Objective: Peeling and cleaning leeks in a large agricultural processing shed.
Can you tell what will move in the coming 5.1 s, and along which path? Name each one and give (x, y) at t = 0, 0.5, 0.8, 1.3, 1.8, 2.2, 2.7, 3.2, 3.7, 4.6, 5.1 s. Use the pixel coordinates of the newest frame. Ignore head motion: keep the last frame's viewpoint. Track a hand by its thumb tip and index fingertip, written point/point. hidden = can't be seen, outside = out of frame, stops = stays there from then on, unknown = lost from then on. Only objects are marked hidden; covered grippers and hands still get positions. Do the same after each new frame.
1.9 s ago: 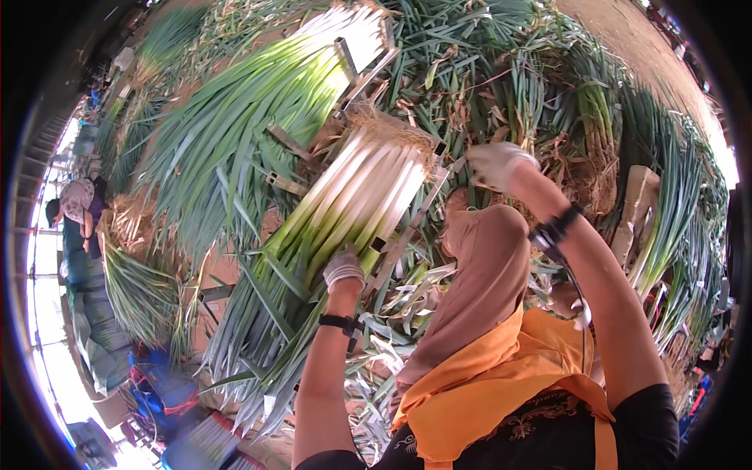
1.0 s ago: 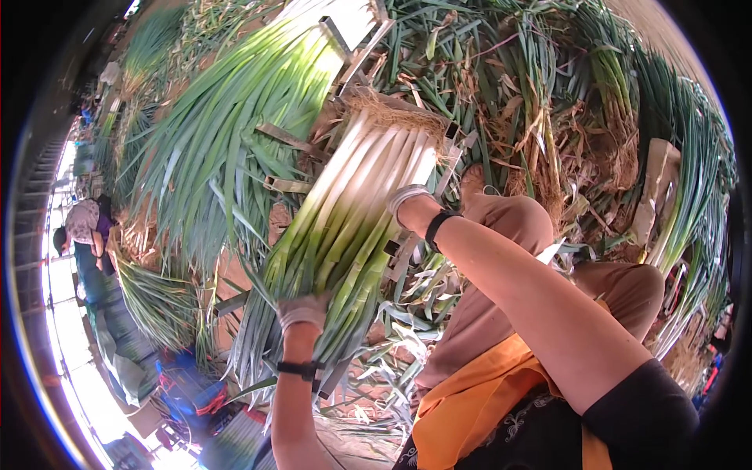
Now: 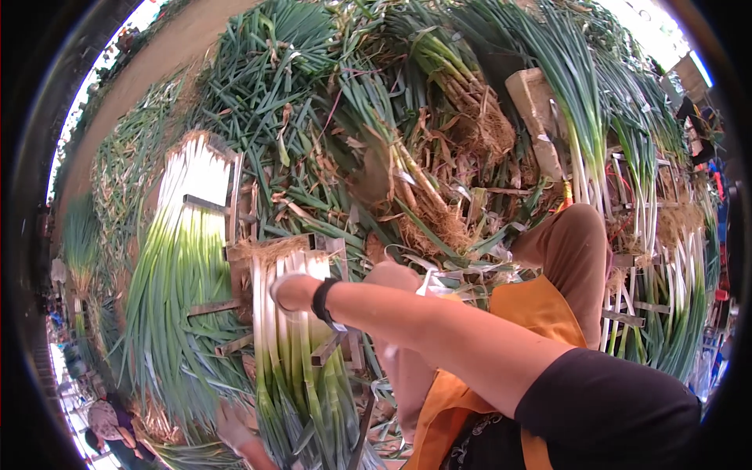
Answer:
thick leek with broad green leaves: (395, 153) (398, 145) (394, 129) (496, 212) (493, 163) (525, 200) (533, 222) (525, 208) (550, 214) (526, 335) (364, 272)
left hand: (224, 404)/(223, 396) (394, 189)/(397, 187) (387, 181)/(391, 180) (466, 222)/(474, 224) (493, 259)/(482, 251) (499, 210)/(498, 190) (540, 257)/(522, 259) (546, 324)/(534, 335) (514, 270)/(508, 281) (529, 315)/(494, 207) (298, 278)/(348, 182)
right hand: (289, 302)/(288, 300) (440, 202)/(442, 209) (447, 191)/(454, 194) (549, 331)/(548, 326) (545, 319)/(538, 306) (547, 359)/(533, 341) (537, 334)/(529, 320) (534, 324)/(530, 299) (533, 332)/(527, 315) (538, 363)/(522, 346) (521, 300)/(520, 290)

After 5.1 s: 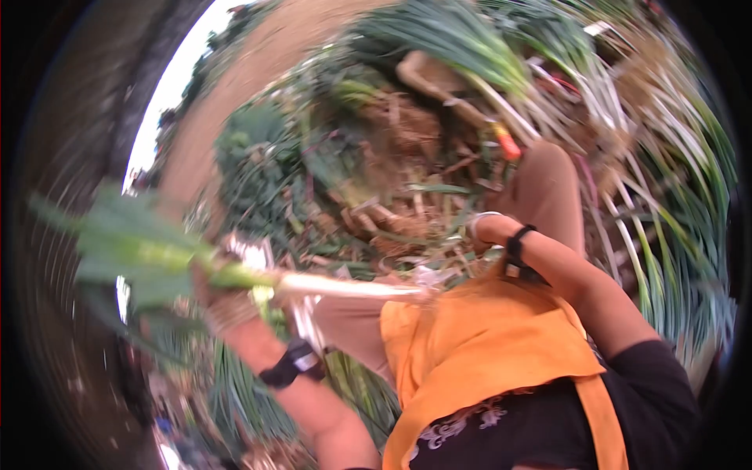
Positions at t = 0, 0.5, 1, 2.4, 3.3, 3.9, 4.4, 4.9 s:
thick leek with broad green leaves: (241, 275) (316, 243) (349, 193) (385, 171) (346, 225) (345, 231) (330, 240) (307, 293)
left hand: (199, 275)/(209, 251) (268, 248)/(280, 226) (336, 206)/(339, 194) (417, 292)/(418, 279) (327, 210)/(333, 194) (322, 220)/(322, 189) (297, 224)/(311, 215) (284, 273)/(296, 273)
right hand: (478, 254)/(478, 245) (354, 282)/(352, 259) (314, 186)/(326, 172) (346, 158)/(361, 150) (453, 242)/(455, 239) (358, 225)/(357, 223) (445, 251)/(435, 245) (452, 310)/(459, 307)

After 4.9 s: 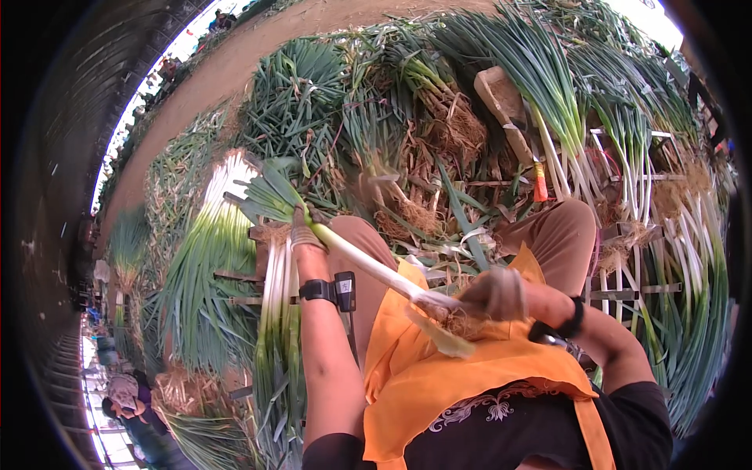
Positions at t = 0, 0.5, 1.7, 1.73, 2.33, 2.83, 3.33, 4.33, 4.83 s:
thick leek with broad green leaves: (317, 230) (318, 217) (404, 197) (403, 197) (310, 215) (352, 206) (359, 194) (311, 230) (312, 230)
left hand: (294, 202)/(307, 207) (300, 196)/(306, 203) (407, 174)/(409, 167) (405, 174)/(407, 167) (293, 182)/(300, 188) (339, 179)/(348, 176) (355, 166)/(355, 164) (290, 203)/(302, 203) (286, 209)/(303, 199)
right hand: (462, 309)/(466, 309) (517, 253)/(511, 232) (454, 287)/(463, 277) (453, 291)/(464, 281) (489, 317)/(493, 317) (448, 259)/(442, 229) (491, 255)/(482, 254) (513, 267)/(497, 247) (484, 290)/(470, 284)

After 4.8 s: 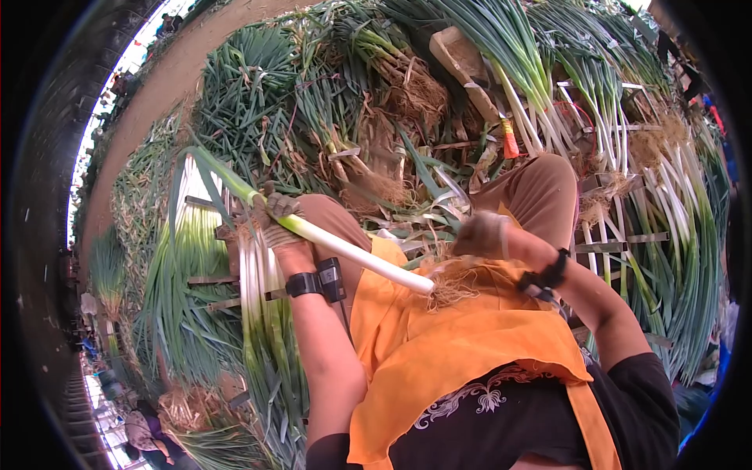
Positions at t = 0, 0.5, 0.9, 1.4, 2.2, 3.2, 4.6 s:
thick leek with broad green leaves: (280, 215) (280, 214) (290, 203) (279, 214) (313, 182) (263, 149) hidden
left hand: (250, 197)/(266, 184) (252, 197)/(268, 183) (265, 178)/(278, 181) (253, 198)/(264, 185) (291, 143)/(296, 130) (254, 123)/(252, 123) (303, 172)/(305, 170)
right hand: (468, 255)/(453, 251) (455, 283)/(440, 282) (529, 290)/(532, 302) (597, 230)/(591, 224) (435, 269)/(436, 264) (496, 234)/(495, 225) (435, 166)/(431, 163)

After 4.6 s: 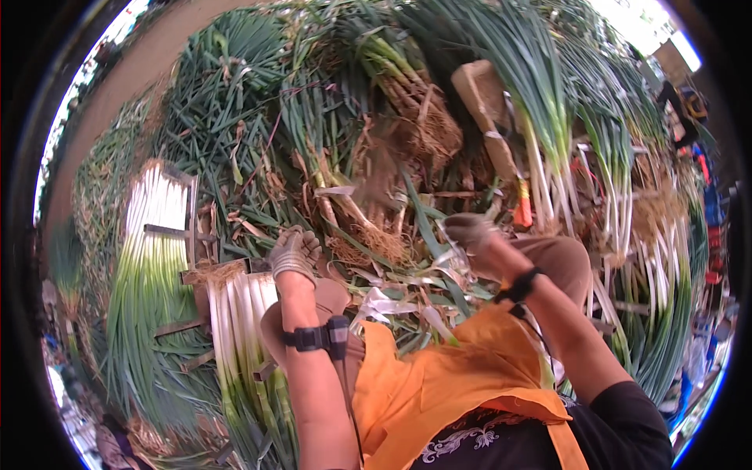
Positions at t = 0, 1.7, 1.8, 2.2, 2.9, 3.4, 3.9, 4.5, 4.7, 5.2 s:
slender leek with green leaves: (328, 179) (483, 224) (433, 224) (411, 275) (406, 326) (450, 320) (439, 302) (454, 312) (468, 325) (459, 304)
left hand: (295, 225)/(297, 221) (447, 217)/(464, 195) (437, 232)/(435, 209) (448, 333)/(448, 314) (418, 349)/(421, 298) (462, 348)/(467, 299) (435, 308)/(440, 296) (434, 318)/(430, 290) (449, 332)/(463, 278) (459, 314)/(456, 303)
right hand: (451, 233)/(444, 224) (490, 333)/(484, 314) (482, 337)/(478, 316) (464, 347)/(459, 326) (447, 355)/(446, 334) (465, 351)/(461, 345) (461, 349)/(458, 345) (463, 374)/(457, 368) (466, 380)/(466, 377) (468, 378)/(453, 379)

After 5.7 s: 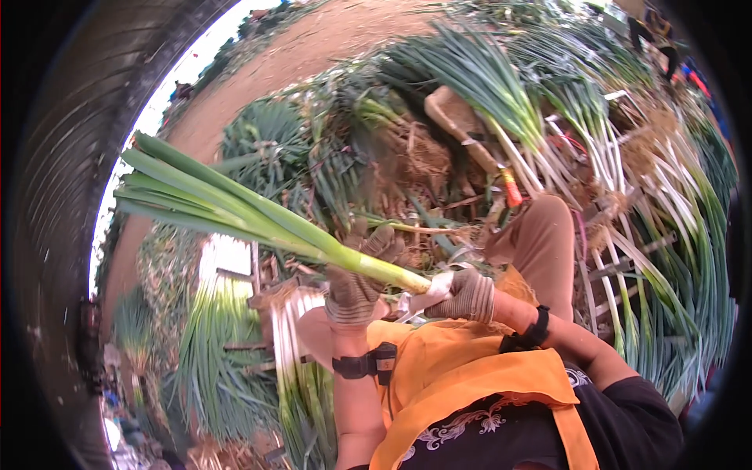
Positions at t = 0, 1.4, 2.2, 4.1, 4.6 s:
slender leek with green leaves: (335, 254) (350, 244) (351, 246) (320, 247) (339, 235)
left hand: (362, 273)/(375, 255) (379, 271)/(382, 248) (415, 305)/(414, 293) (329, 248)/(332, 235) (357, 245)/(347, 222)
right hand: (428, 310)/(426, 301) (425, 314)/(421, 302) (431, 314)/(432, 309) (395, 301)/(393, 307) (415, 301)/(422, 292)

